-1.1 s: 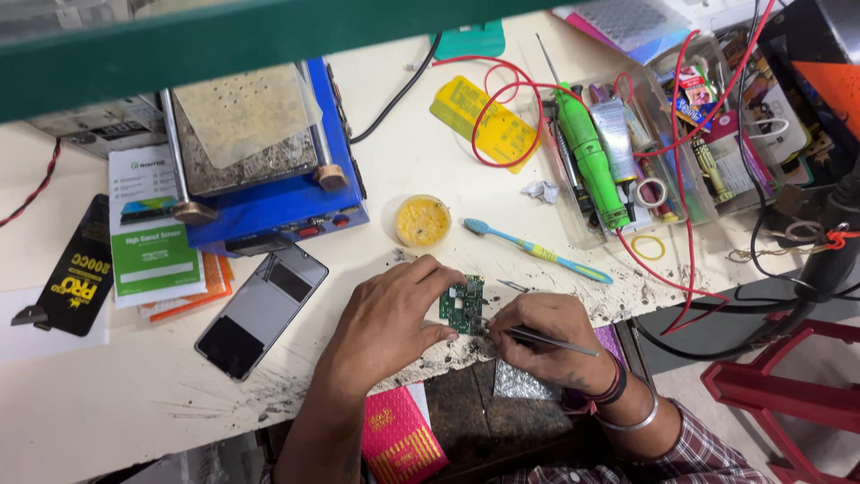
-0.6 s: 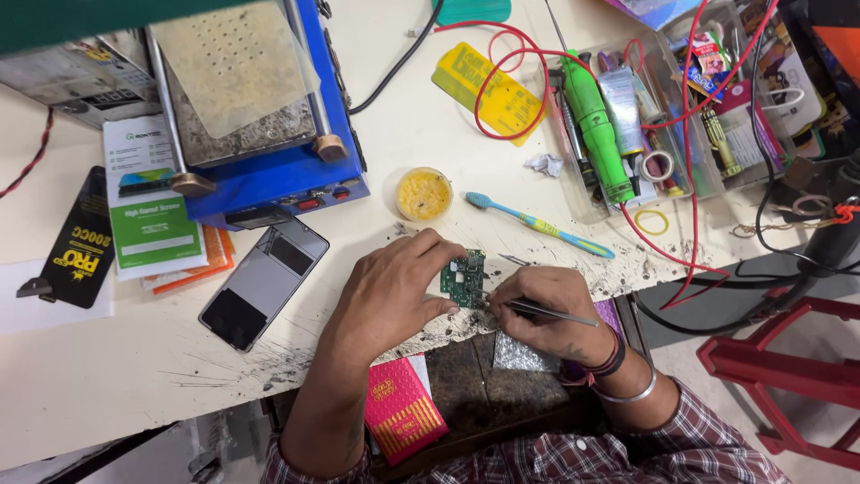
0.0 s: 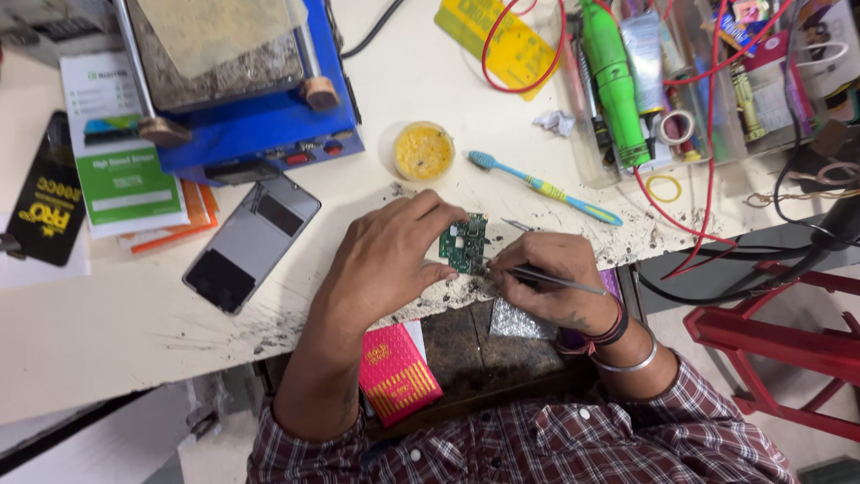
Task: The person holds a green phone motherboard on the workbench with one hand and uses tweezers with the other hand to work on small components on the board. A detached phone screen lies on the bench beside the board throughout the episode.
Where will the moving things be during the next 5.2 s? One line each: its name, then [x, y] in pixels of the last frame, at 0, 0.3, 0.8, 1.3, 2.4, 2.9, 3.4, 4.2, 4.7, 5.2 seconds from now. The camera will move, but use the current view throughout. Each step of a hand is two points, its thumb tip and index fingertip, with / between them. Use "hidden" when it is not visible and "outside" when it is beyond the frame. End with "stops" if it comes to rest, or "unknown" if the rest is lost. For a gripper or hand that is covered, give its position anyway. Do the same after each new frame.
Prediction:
green phone motherboard: [464, 243] [464, 244] [464, 245] [465, 247] [469, 251] [466, 252] [466, 253] [465, 253] [465, 253] [473, 266]
metal tweezers: [546, 278] [547, 277] [551, 276] [555, 278] [558, 287] [559, 289] [559, 289] [558, 292] [558, 293] [557, 283]
left hand: [454, 280]/[460, 218] [453, 278]/[457, 217] [451, 280]/[451, 222] [455, 282]/[452, 224] [456, 289]/[456, 229] [453, 288]/[452, 229] [453, 289]/[452, 232] [451, 291]/[452, 232] [450, 291]/[450, 233] [474, 311]/[457, 221]

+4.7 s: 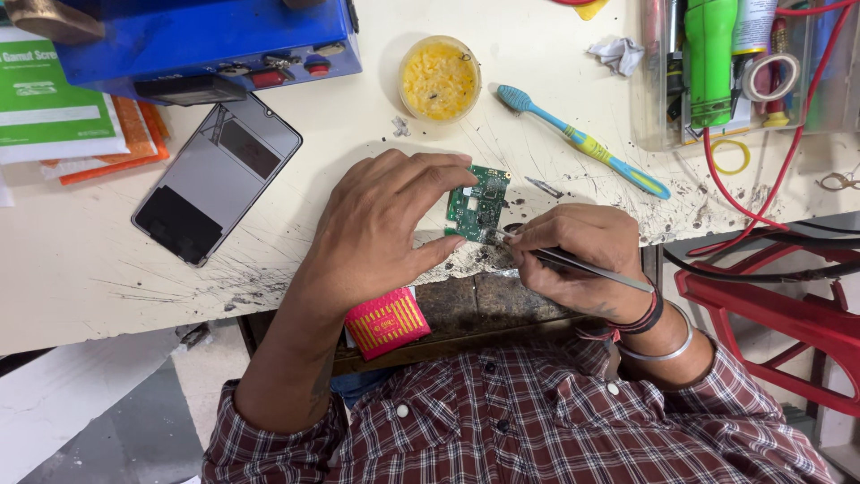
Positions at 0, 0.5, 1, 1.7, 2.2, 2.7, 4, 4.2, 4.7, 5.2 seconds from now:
green phone motherboard: [477, 204] [484, 220] [485, 234] stops
left hand: [455, 246]/[462, 179] [479, 270]/[471, 166] [474, 271]/[477, 180] [477, 264]/[480, 188] [475, 265]/[479, 191] stops
right hand: [517, 253]/[526, 246] [527, 229]/[535, 221] [528, 235]/[537, 225] [513, 259]/[525, 253] stops

